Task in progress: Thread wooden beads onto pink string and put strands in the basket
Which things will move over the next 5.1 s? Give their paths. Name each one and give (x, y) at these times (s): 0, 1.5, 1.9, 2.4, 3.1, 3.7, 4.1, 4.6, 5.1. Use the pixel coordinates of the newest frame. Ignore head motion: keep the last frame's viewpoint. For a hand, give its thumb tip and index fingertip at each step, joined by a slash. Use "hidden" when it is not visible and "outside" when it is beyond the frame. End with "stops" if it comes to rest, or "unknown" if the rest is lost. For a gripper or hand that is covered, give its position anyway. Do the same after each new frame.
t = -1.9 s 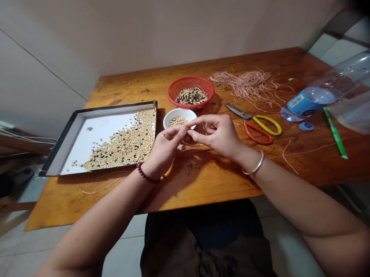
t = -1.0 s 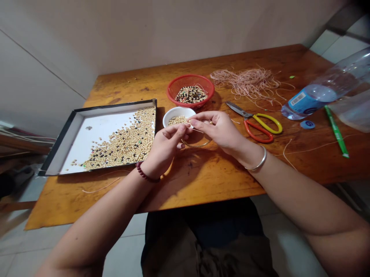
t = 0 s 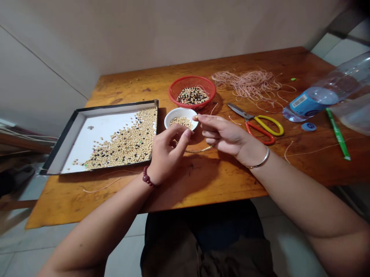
wooden bead strand on pink string: (198, 151) (198, 152) (200, 150) (200, 150) (198, 148) (195, 143) (199, 147) stops
left hand: (191, 132)/(193, 136) (191, 131)/(193, 136) (192, 129)/(192, 129) (192, 133)/(191, 128) (190, 127)/(191, 131) (190, 129)/(189, 127) (194, 133)/(191, 130) stops
right hand: (198, 119)/(195, 122) (195, 121)/(199, 127) (193, 122)/(194, 128) (189, 129)/(189, 133) (199, 119)/(206, 127) (199, 119)/(204, 133) (199, 130)/(212, 141) (198, 131)/(215, 139) (198, 130)/(215, 138)

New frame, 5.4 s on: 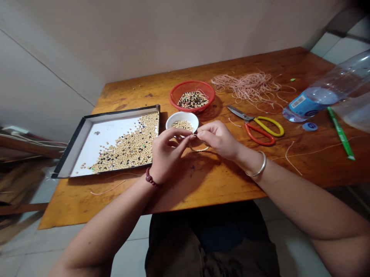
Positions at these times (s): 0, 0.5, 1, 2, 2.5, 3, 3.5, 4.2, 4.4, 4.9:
wooden bead strand on pink string: (200, 150) (199, 151) (198, 152) (200, 154) (197, 156) (193, 154) (195, 153) (196, 152) (199, 155) (199, 153)
left hand: (196, 138)/(192, 136) (195, 139)/(194, 137) (194, 140)/(194, 138) (188, 133)/(188, 133) (188, 132)/(189, 137) (184, 132)/(185, 134) (189, 135)/(188, 131) (189, 135)/(189, 136) (190, 140)/(191, 139) (190, 140)/(190, 136)
right hand: (197, 134)/(214, 142) (196, 135)/(212, 143) (196, 132)/(208, 144) (193, 126)/(188, 131) (186, 134)/(185, 144) (187, 131)/(184, 136) (185, 137)/(182, 139) (185, 130)/(189, 141) stops

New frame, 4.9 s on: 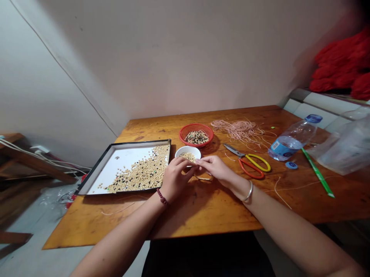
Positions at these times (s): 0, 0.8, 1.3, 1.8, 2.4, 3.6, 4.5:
wooden bead strand on pink string: (203, 179) (202, 179) (203, 176) (202, 174) (201, 173) (203, 177) (194, 176)
left hand: (196, 168)/(197, 165) (194, 167)/(196, 165) (194, 163)/(196, 161) (192, 160)/(187, 157) (190, 159)/(183, 158) (190, 159)/(189, 165) (192, 162)/(191, 166)
right hand: (195, 160)/(196, 169) (194, 161)/(195, 166) (197, 155)/(198, 162) (201, 152)/(203, 158) (203, 150)/(206, 157) (197, 158)/(197, 161) (198, 155)/(200, 161)

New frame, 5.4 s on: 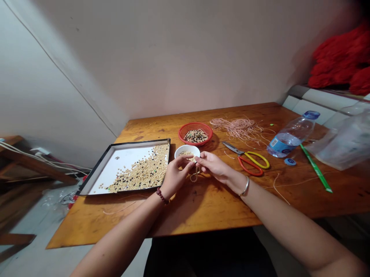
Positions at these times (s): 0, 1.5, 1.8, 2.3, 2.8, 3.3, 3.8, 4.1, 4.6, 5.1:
left hand: (195, 164)/(194, 157) (194, 163)/(193, 163) (194, 162)/(193, 163) (195, 164)/(192, 166) (195, 167)/(191, 169) (196, 168)/(194, 168) (197, 167)/(196, 166) (197, 166)/(193, 164) (197, 168)/(197, 166) (196, 166)/(196, 163)
right hand: (195, 158)/(201, 160) (193, 162)/(193, 164) (192, 165)/(192, 166) (193, 162)/(193, 168) (192, 164)/(193, 168) (194, 159)/(194, 165) stops

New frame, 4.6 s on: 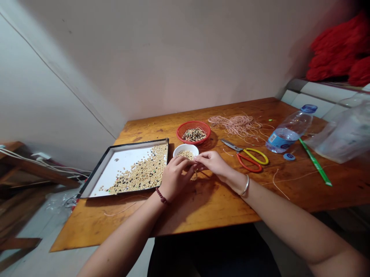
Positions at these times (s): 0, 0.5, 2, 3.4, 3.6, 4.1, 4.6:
wooden bead strand on pink string: (194, 177) (193, 177) (199, 174) (197, 174) (201, 177) (201, 173) (201, 171)
left hand: (195, 167)/(196, 164) (194, 165)/(194, 162) (197, 167)/(194, 166) (194, 162)/(193, 167) (194, 163)/(195, 169) (194, 162)/(194, 170) (196, 164)/(196, 172)
right hand: (191, 158)/(192, 162) (191, 159)/(193, 164) (193, 156)/(196, 160) (197, 152)/(200, 158) (198, 153)/(200, 158) (200, 153)/(202, 158) (201, 153)/(203, 157)

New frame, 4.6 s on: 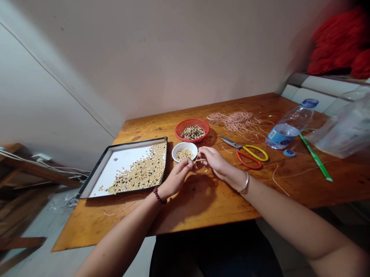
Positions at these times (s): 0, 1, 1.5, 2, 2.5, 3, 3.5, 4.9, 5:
wooden bead strand on pink string: (199, 169) (195, 174) (197, 174) (192, 173) (194, 172) (192, 171) (194, 175) (192, 172) (192, 172)
left hand: (194, 163)/(194, 171) (193, 162)/(194, 168) (190, 159)/(188, 164) (192, 159)/(193, 164) (192, 160)/(191, 157) (194, 160)/(193, 160) (196, 161)/(198, 160) (193, 159)/(194, 161) (193, 158)/(194, 160)
right hand: (200, 151)/(201, 156) (196, 149)/(196, 156) (197, 148)/(202, 153) (190, 155)/(192, 158) (193, 151)/(196, 154) (191, 153)/(196, 155) (190, 155)/(195, 157) (193, 159)/(190, 156) (194, 159)/(190, 156)

